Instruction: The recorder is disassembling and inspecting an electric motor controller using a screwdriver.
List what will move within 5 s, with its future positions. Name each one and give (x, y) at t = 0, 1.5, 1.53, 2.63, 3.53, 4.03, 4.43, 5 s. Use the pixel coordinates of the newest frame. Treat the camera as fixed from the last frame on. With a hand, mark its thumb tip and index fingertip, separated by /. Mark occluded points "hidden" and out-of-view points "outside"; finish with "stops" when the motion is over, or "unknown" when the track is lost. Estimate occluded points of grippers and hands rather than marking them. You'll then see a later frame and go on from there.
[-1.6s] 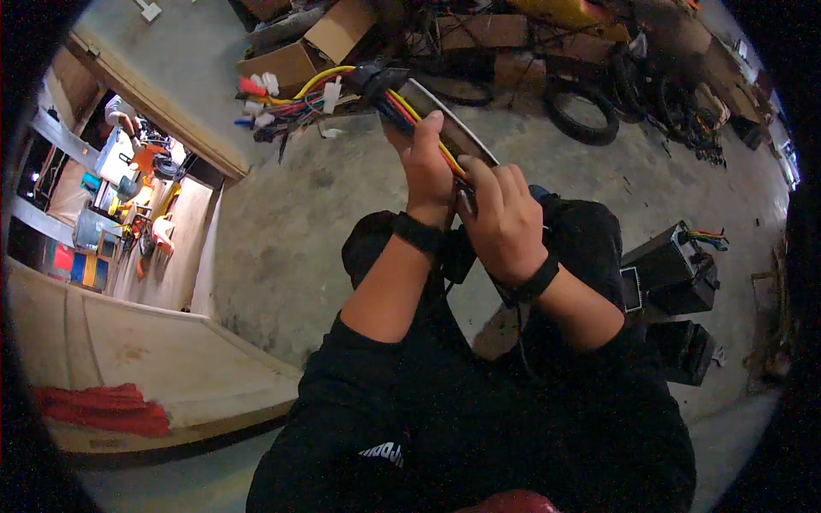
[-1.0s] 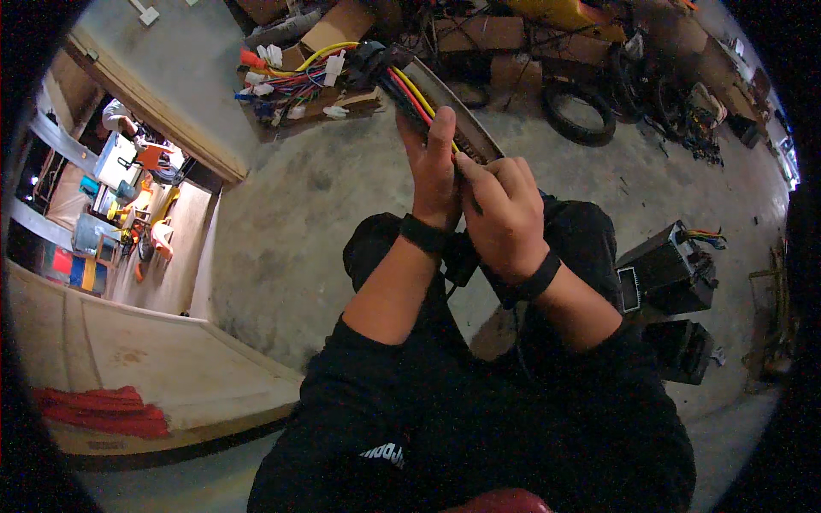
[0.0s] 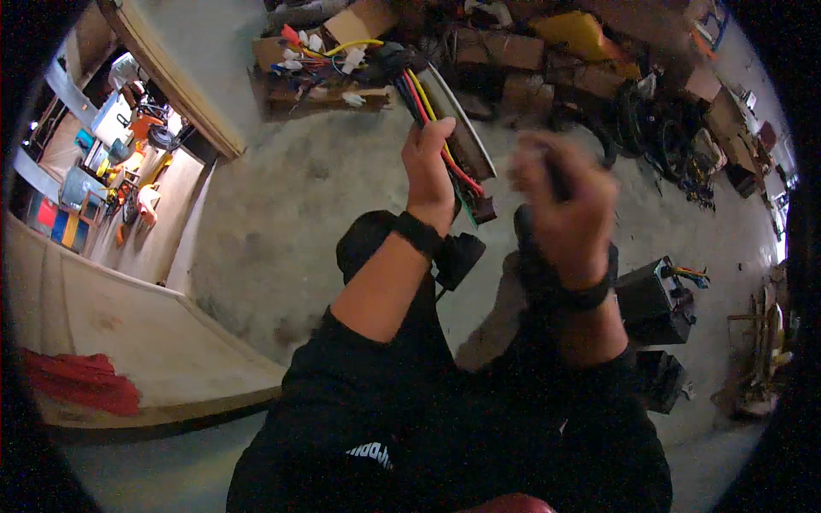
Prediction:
motor controller board with heatsink and colored wires: (444, 133) (469, 150) (469, 150) (481, 145) (481, 158) (478, 169) stops
screwdriver with dark green handle: (554, 173) (579, 176) (579, 176) (553, 193) (558, 155) (547, 146) (548, 147) (560, 147)
left hand: (444, 120)/(446, 119) (462, 124)/(470, 125) (464, 124)/(471, 125) (489, 143)/(483, 137) (485, 139)/(498, 149) (474, 125)/(501, 125) (483, 128)/(505, 128) (483, 133)/(512, 134)
right hand: (530, 157)/(531, 142) (612, 185)/(576, 140) (612, 185)/(575, 142) (565, 172)/(551, 168) (565, 146)/(552, 119) (559, 149)/(543, 97) (583, 151)/(535, 109) (561, 145)/(542, 107)

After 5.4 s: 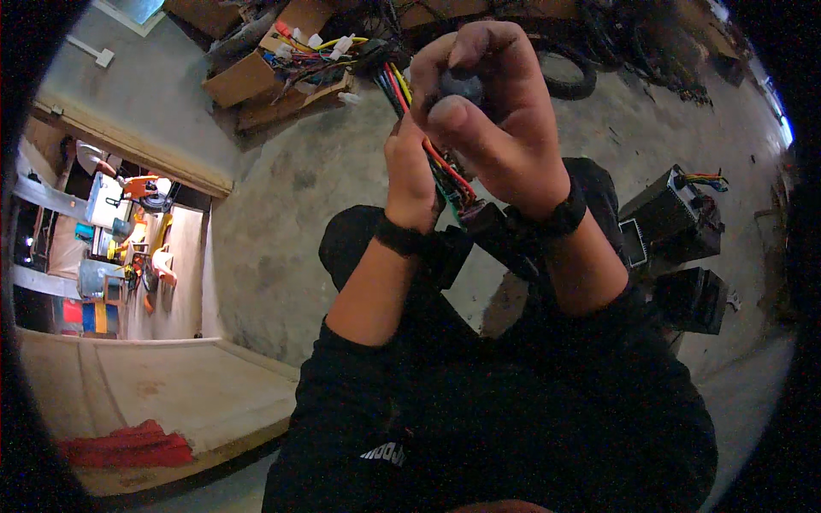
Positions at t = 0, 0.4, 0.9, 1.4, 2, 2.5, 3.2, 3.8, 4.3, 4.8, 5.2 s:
screwdriver with dark green handle: (459, 87) (446, 96) (463, 93) (466, 88) (439, 110) (451, 98) (427, 103) (426, 94) (441, 103) (439, 101) (466, 87)
left hand: (415, 99)/(442, 89) (405, 96)/(443, 83) (409, 98)/(437, 88) (418, 94)/(452, 95) (410, 97)/(444, 94) (419, 105)/(448, 104) (420, 104)/(448, 97) (416, 102)/(448, 92) (425, 105)/(452, 103) (422, 106)/(455, 104) (420, 101)/(455, 96)
right hand: (457, 77)/(417, 61) (464, 72)/(418, 55) (421, 106)/(430, 43) (457, 77)/(434, 33) (517, 59)/(465, 22) (482, 89)/(467, 31) (463, 89)/(424, 52) (433, 79)/(424, 45) (466, 61)/(445, 40) (468, 82)/(427, 48) (494, 80)/(442, 53)

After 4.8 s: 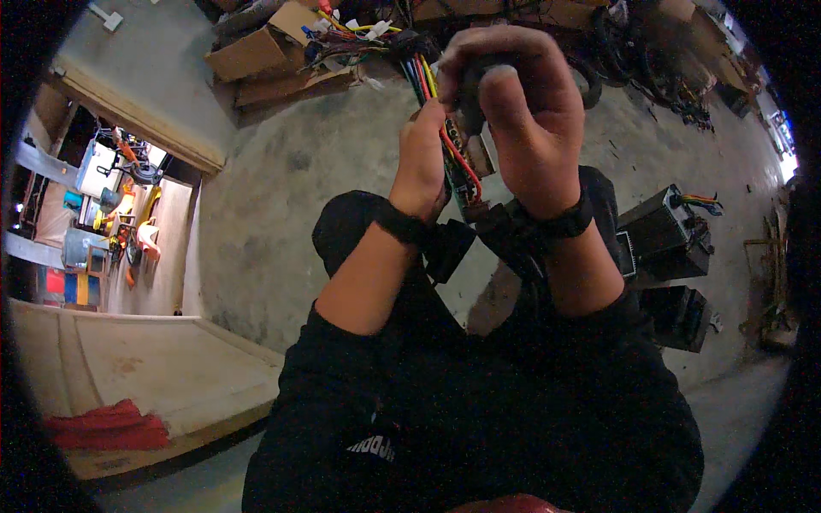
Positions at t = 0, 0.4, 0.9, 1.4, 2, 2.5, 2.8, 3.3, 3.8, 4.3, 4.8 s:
motor controller board with heatsink and colored wires: (454, 133) (456, 132) (450, 146) (450, 143) (457, 149) (452, 154) (450, 154) (448, 146) (454, 148) (462, 136) (460, 142)
screwdriver with dark green handle: (475, 87) (504, 78) (497, 84) (481, 82) (479, 91) (468, 95) (472, 83) (493, 83) (502, 87) (500, 73) (505, 69)
left hand: (438, 95)/(470, 98) (437, 90)/(471, 89) (428, 80)/(461, 74) (433, 83)/(469, 80) (440, 86)/(479, 81) (434, 92)/(469, 87) (429, 87)/(466, 85) (432, 102)/(467, 103) (441, 102)/(469, 97) (447, 96)/(476, 94) (447, 95)/(475, 95)
right hand: (510, 73)/(467, 34) (535, 75)/(482, 42) (504, 77)/(468, 34) (534, 68)/(474, 42) (506, 80)/(457, 47) (486, 83)/(445, 56) (494, 88)/(454, 49) (487, 88)/(469, 35) (481, 77)/(458, 34) (517, 58)/(480, 34) (496, 57)/(467, 20)

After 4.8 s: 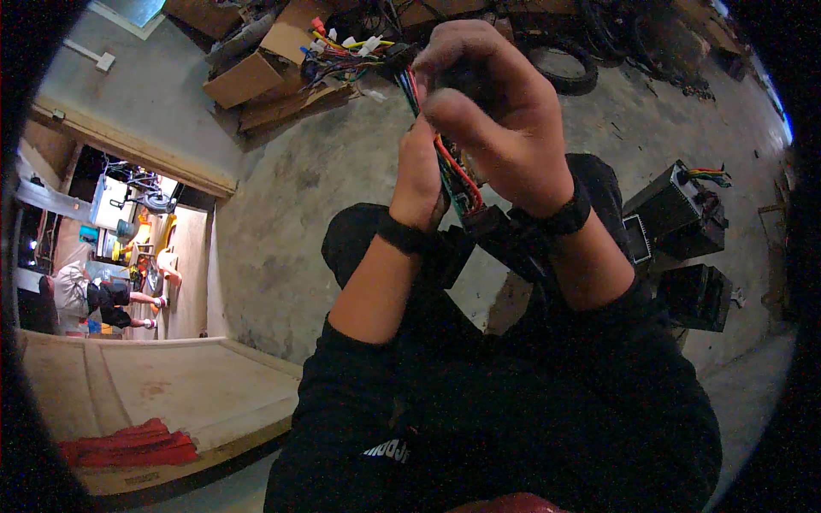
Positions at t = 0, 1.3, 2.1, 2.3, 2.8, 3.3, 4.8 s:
motor controller board with heatsink and colored wires: (449, 151) (447, 153) (445, 156) (439, 155) (453, 188) (450, 192) (443, 147)
screwdriver with dark green handle: (462, 82) (436, 92) (432, 97) (436, 94) (445, 107) (441, 108) (475, 68)
left hand: (429, 106)/(459, 101) (424, 107)/(454, 103) (423, 109)/(460, 101) (417, 118)/(448, 109) (425, 106)/(451, 96) stops
right hand: (447, 74)/(418, 37) (432, 85)/(406, 56) (429, 86)/(405, 70) (421, 96)/(408, 63) (414, 111)/(404, 74) (422, 105)/(407, 67) (437, 89)/(431, 34)

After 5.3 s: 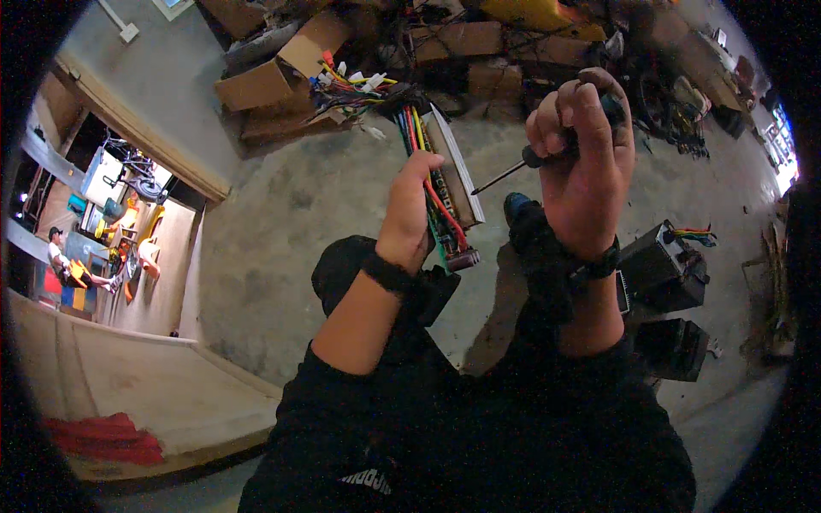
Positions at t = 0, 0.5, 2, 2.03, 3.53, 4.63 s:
motor controller board with heatsink and colored wires: (441, 174) (435, 173) (424, 176) (421, 177) (387, 205) (391, 207)
screwdriver with dark green handle: (577, 131) (591, 162) (576, 170) (579, 170) (505, 276) hidden
left hand: (433, 150)/(445, 159) (425, 156)/(444, 157) (414, 160)/(438, 158) (413, 159)/(436, 159) (341, 164)/(356, 163) (367, 170)/(382, 174)
right hand: (589, 91)/(584, 68) (639, 100)/(619, 100) (621, 114)/(592, 102) (629, 118)/(600, 110) (504, 260)/(504, 267) (485, 339)/(483, 331)

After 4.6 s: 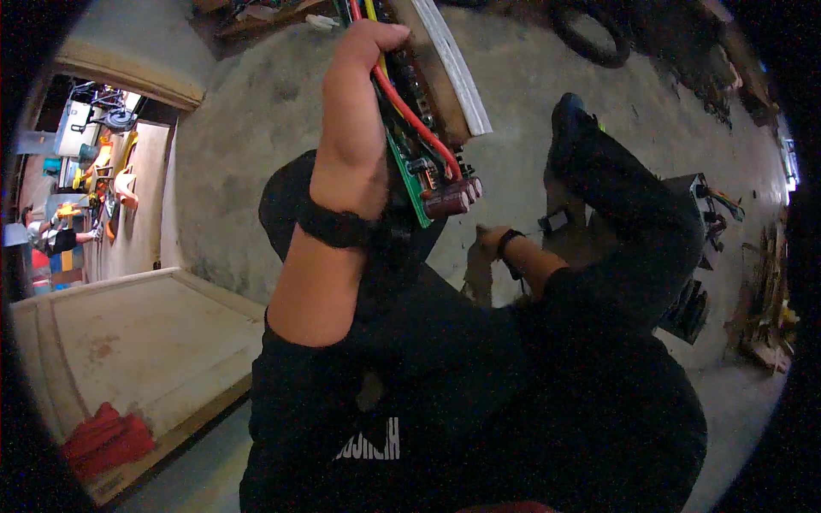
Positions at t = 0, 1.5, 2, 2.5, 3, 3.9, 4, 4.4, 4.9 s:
motor controller board with heatsink and colored wires: (421, 85) (413, 98) (413, 100) (410, 86) (423, 57) (497, 56) (499, 52) (497, 51) (490, 58)
screwdriver with dark green handle: hidden hidden (450, 283) (481, 137) (662, 32) (762, 126) (750, 121) (724, 79) (765, 140)
left hand: (385, 26)/(408, 34) (371, 31)/(392, 30) (371, 28)/(396, 25) (360, 24)/(379, 28) (395, 8)/(427, 11) (499, 40)/(503, 31) (503, 42)/(506, 32) (503, 32)/(516, 20) (497, 53)/(521, 15)
right hand: (490, 250)/(487, 241) (471, 303)/(459, 301) (466, 304)/(454, 296) (467, 148)/(474, 139) unknown

